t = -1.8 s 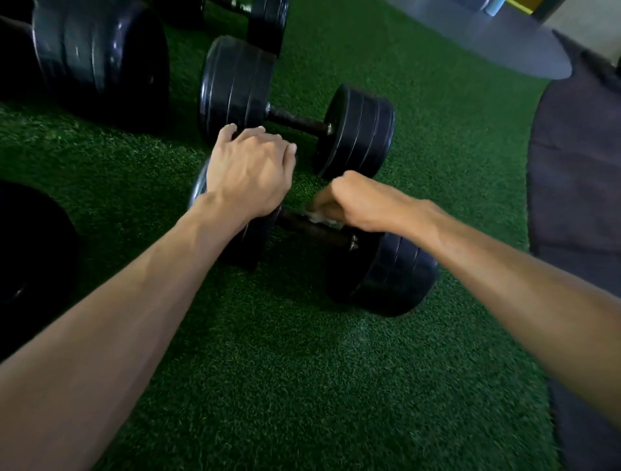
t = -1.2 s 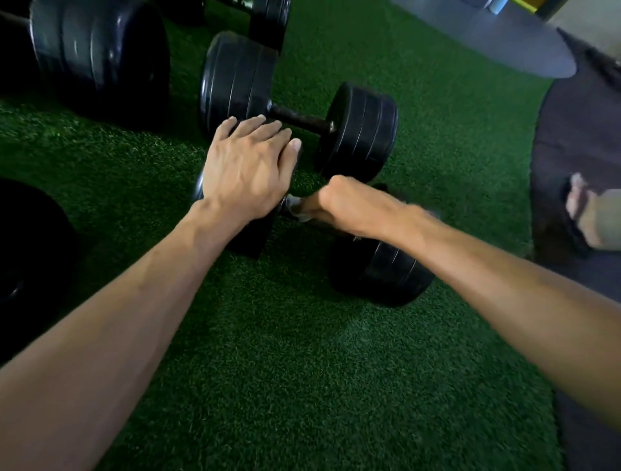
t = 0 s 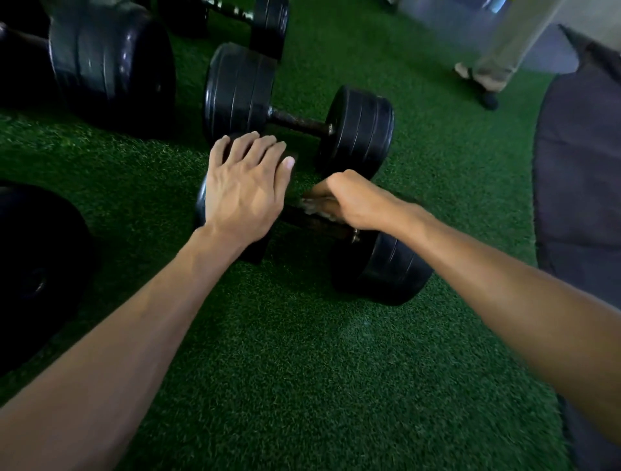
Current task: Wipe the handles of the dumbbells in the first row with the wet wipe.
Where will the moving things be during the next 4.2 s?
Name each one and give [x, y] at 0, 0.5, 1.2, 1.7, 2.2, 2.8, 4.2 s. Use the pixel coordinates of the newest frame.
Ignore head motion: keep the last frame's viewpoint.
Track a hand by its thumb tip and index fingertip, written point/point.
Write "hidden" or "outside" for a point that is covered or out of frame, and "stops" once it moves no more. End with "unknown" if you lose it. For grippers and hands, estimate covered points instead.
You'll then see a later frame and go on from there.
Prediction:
crumpled wet wipe: [316, 208] [323, 239] [294, 277] [297, 306] [303, 321] [293, 307] [326, 299]
black dumbbell with rusty handle: [315, 223] [312, 256] [304, 298] [297, 326] [298, 342] [296, 343] [298, 311]
left hand: [285, 157]/[277, 146] [255, 206]/[247, 200] [263, 234]/[251, 219] [256, 273]/[245, 245] [250, 287]/[234, 280] [247, 292]/[234, 283] [253, 226]/[242, 232]
right hand: [317, 208]/[310, 210] [320, 227]/[309, 235] [301, 266]/[292, 282] [302, 294]/[297, 315] [308, 308]/[299, 330] [292, 293]/[276, 306] [335, 293]/[326, 290]

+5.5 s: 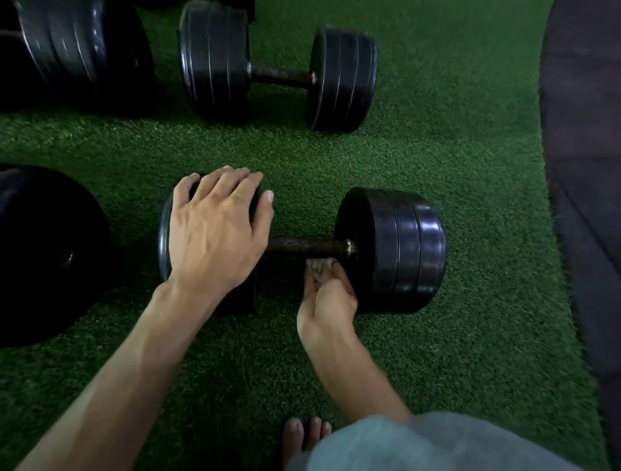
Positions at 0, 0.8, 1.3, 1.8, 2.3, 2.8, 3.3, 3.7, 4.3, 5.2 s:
crumpled wet wipe: [319, 268] [295, 266] [272, 273] [282, 268] [309, 270] [321, 272] [271, 270] [271, 270] [308, 267] [320, 272]
right hand: [317, 270]/[321, 256] [300, 264]/[295, 255] [280, 273]/[267, 266] [279, 273]/[277, 263] [307, 271]/[306, 259] [315, 280]/[317, 267] [274, 280]/[265, 268] [270, 280]/[262, 266] [310, 273]/[307, 260] [322, 276]/[325, 259]

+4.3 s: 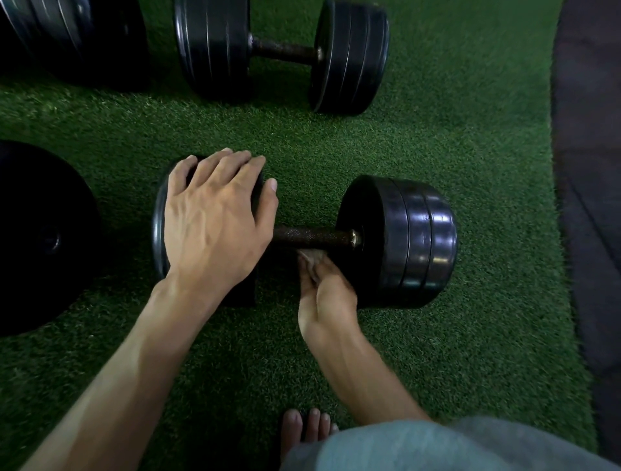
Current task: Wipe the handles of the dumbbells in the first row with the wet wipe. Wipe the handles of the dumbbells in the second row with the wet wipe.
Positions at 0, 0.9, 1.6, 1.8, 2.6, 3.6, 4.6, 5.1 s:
crumpled wet wipe: [310, 258] [323, 263] [276, 261] [273, 259] [324, 264] [269, 260] [199, 88] hidden
left hand: [268, 179]/[253, 158] [268, 180]/[253, 159] [266, 179]/[252, 158] [268, 178]/[253, 157] [268, 180]/[253, 160] [268, 179]/[255, 160] [121, 59]/[137, 67] unknown
right hand: [313, 265]/[310, 251] [324, 268]/[328, 250] [278, 267]/[271, 254] [278, 263]/[264, 254] [323, 272]/[329, 258] [271, 264]/[264, 256] [208, 92]/[191, 66] unknown

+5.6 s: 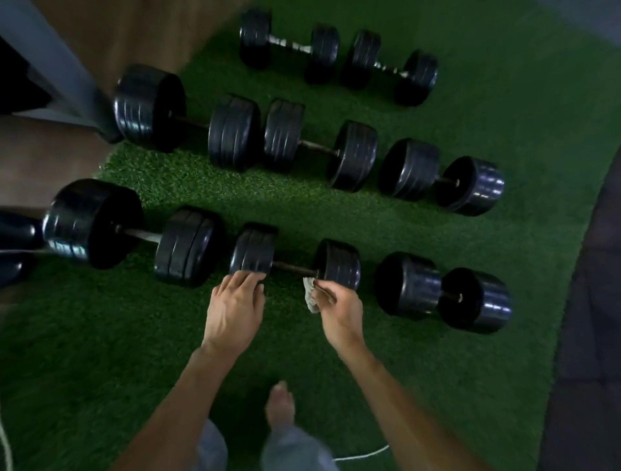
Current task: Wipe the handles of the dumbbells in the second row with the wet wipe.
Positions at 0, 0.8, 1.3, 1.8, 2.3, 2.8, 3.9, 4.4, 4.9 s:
crumpled wet wipe: [311, 294] [277, 260] [271, 277] [273, 276] [277, 250] [276, 268] [284, 256] [283, 254] [274, 277]
left hand: [256, 286]/[260, 277] [261, 260]/[263, 245] stops
right hand: [317, 292]/[313, 285] [276, 269]/[273, 258] [273, 279]/[270, 275] [273, 277]/[271, 272] [282, 252]/[275, 253] [275, 274]/[272, 265] [287, 256]/[282, 254] [282, 256]/[275, 251] [271, 281]/[271, 273]

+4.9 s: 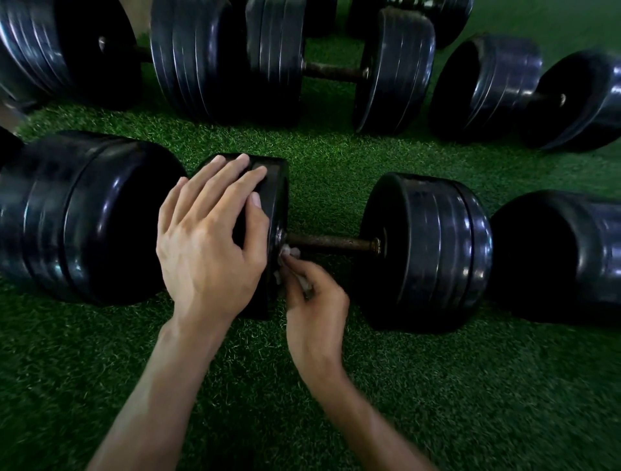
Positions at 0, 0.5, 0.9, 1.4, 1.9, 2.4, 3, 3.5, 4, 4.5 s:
crumpled wet wipe: [290, 263] [282, 261] [293, 234] [297, 220] [293, 262] [379, 214] [377, 221] [373, 229] [369, 236] [367, 259]
left hand: [247, 190]/[254, 165] [249, 192]/[255, 165] [249, 191]/[254, 164] [248, 191]/[254, 165] [252, 189]/[256, 166] [373, 231]/[365, 206] [370, 248]/[376, 234] [366, 269]/[376, 265] [372, 247]/[371, 236] [366, 277]/[372, 261]
right hand: [284, 273]/[281, 254] [283, 261]/[285, 250] [299, 235]/[291, 225] [304, 221]/[281, 219] [297, 266]/[284, 251] [377, 218]/[375, 194] [399, 163]/[386, 163] [399, 162]/[385, 167] [401, 158]/[388, 167] [401, 158]/[389, 170]

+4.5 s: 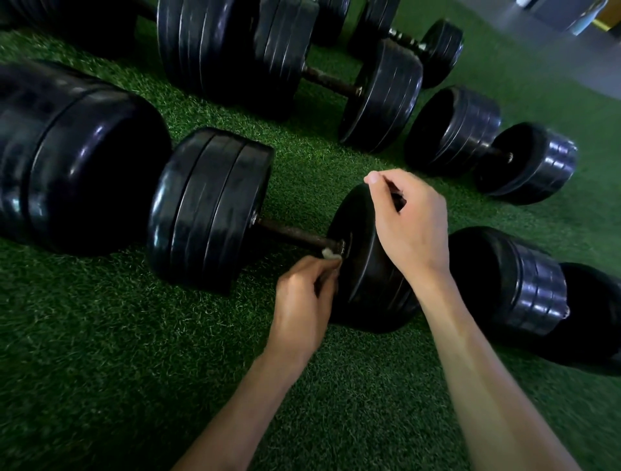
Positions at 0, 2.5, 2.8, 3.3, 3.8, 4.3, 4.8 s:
crumpled wet wipe: [331, 255] [331, 224] [330, 227] [304, 224] [267, 236] [282, 220] [288, 224]
left hand: [328, 271]/[335, 258] [264, 185]/[262, 148] [255, 170]/[266, 148] stops
right hand: [378, 169]/[365, 179] [345, 209]/[337, 206] [336, 214]/[327, 224] [302, 220]/[300, 229] [283, 210]/[272, 220] [284, 211]/[275, 222] [287, 209]/[278, 220]

